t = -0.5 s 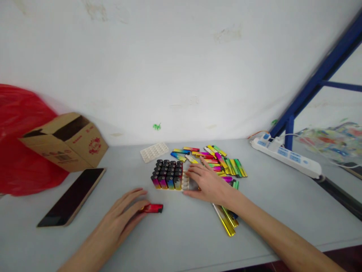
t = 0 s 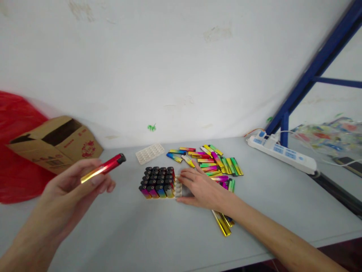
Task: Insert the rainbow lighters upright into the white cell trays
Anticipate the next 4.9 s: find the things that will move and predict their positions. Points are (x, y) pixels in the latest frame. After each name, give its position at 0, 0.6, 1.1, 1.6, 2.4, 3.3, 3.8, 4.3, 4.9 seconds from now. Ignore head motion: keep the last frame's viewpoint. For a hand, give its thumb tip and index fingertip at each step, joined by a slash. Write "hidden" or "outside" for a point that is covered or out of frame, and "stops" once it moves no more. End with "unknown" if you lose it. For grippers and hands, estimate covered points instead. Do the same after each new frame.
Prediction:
red and gold lighter: (103, 168) (150, 145) (146, 157) (156, 165) (142, 161) (161, 158) (172, 155) (180, 164) (177, 172)
left hand: (111, 177)/(105, 168) (158, 144)/(153, 157) (150, 150)/(156, 161) (165, 160)/(160, 162) (155, 155)/(146, 169) (171, 156)/(164, 155) (178, 156)/(175, 151) (182, 165)/(185, 159) (177, 170)/(181, 169)
right hand: (177, 201)/(178, 184) (183, 197)/(179, 181) (184, 192)/(180, 180) (186, 190)/(183, 183) (188, 190)/(183, 183) (186, 196)/(183, 185) (185, 200)/(178, 184) (186, 204)/(180, 189) (188, 204)/(181, 192)

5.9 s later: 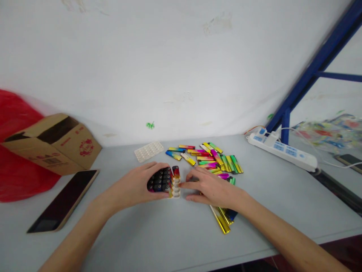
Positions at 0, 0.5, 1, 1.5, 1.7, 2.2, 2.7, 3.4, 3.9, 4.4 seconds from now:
blue and gold lighter: (178, 150) (178, 150) (180, 150) (175, 152) (173, 154) (161, 156) (151, 158) (132, 162) (126, 162) (133, 163)
blue and gold lighter: (174, 155) (174, 155) (175, 153) (169, 155) (167, 156) (159, 161) (155, 165) hidden hidden hidden
silver and gold lighter: hidden (216, 212) (213, 207) (208, 194) (205, 193) (201, 191) (201, 191) (202, 196) stops
pile of rainbow lighters: (217, 174) (217, 174) (217, 178) (214, 171) (213, 170) (213, 170) (213, 169) (212, 171) (210, 171) (214, 170)
left hand: (167, 198)/(171, 168) (162, 150)/(167, 148) (179, 157)/(184, 153) (174, 157)/(177, 155) (172, 159)/(176, 153) (163, 163)/(167, 146) (155, 168)/(164, 156) (138, 154)/(136, 154) (136, 156)/(129, 157) (136, 154)/(135, 152)
right hand: (187, 200)/(180, 189) (201, 174)/(194, 167) (211, 217)/(206, 188) (211, 199)/(206, 174) (208, 196)/(204, 170) (206, 195)/(203, 171) (208, 192)/(205, 176) (220, 179)/(216, 168) (219, 170)/(215, 167) (222, 147)/(218, 141)

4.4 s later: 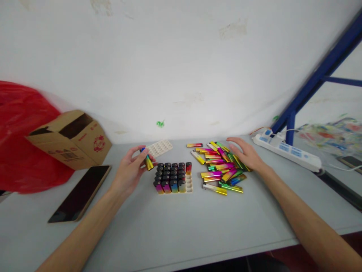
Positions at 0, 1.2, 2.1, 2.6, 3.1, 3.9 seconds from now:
blue and gold lighter: (147, 159) (146, 156) (151, 161) (149, 164) (150, 166) (162, 160)
left hand: (151, 150)/(148, 148) (155, 154)/(156, 152) (160, 159)/(155, 169) (160, 160)/(153, 171) (155, 158)/(151, 174) (166, 156)/(170, 155)
right hand: (230, 146)/(226, 140) (196, 153)/(188, 148) (219, 149)/(211, 147) stops

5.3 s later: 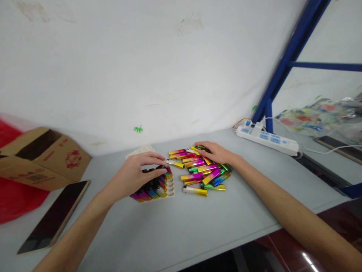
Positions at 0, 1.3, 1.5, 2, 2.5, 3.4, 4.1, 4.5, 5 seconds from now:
silver and gold lighter: (175, 163) (175, 163) (174, 163) (144, 146) (127, 165) (138, 165) (163, 185) stops
left hand: (168, 172)/(169, 170) (168, 164)/(172, 163) (168, 165)/(170, 164) (139, 141)/(137, 145) (128, 151)/(139, 168) (145, 165)/(148, 166) (168, 184)/(171, 182) (170, 186)/(170, 186) (174, 187)/(179, 179)

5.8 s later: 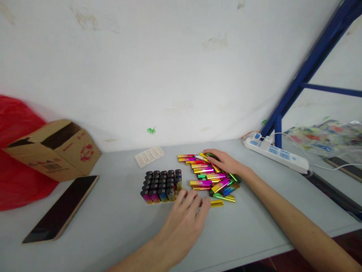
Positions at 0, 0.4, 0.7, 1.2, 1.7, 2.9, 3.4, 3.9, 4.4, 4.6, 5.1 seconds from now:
silver and gold lighter: (214, 203) (210, 210) (203, 203) (184, 186) (151, 165) (156, 165) (158, 162) (178, 188) hidden hidden hidden
magenta and gold lighter: (201, 183) (201, 183) (201, 183) (201, 183) (201, 183) (201, 183) (201, 183) (201, 183) (201, 183) (201, 183) (189, 174)
left hand: (200, 209)/(208, 202) (202, 200)/(209, 200) (204, 193)/(200, 200) (192, 183)/(188, 199) (150, 159)/(146, 175) (159, 164)/(160, 170) (158, 164)/(164, 159) (181, 188)/(182, 187) (182, 186)/(189, 179) (195, 194)/(203, 189) (200, 190)/(214, 180)

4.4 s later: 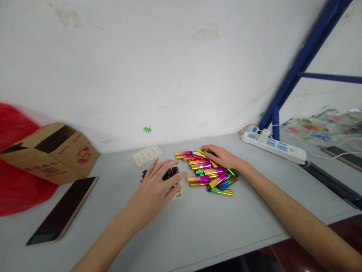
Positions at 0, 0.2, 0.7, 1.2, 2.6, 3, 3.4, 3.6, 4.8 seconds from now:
magenta and gold lighter: (198, 179) (198, 179) (185, 171) (166, 160) (148, 167) (151, 171) (161, 176) (165, 179) (176, 191)
left hand: (178, 184)/(186, 177) (192, 191)/(200, 185) (198, 186)/(211, 176) (178, 157)/(167, 171) (153, 166)/(148, 165) (158, 172)/(154, 173) (167, 177)/(168, 180) (170, 180)/(173, 179) (177, 193)/(180, 191)

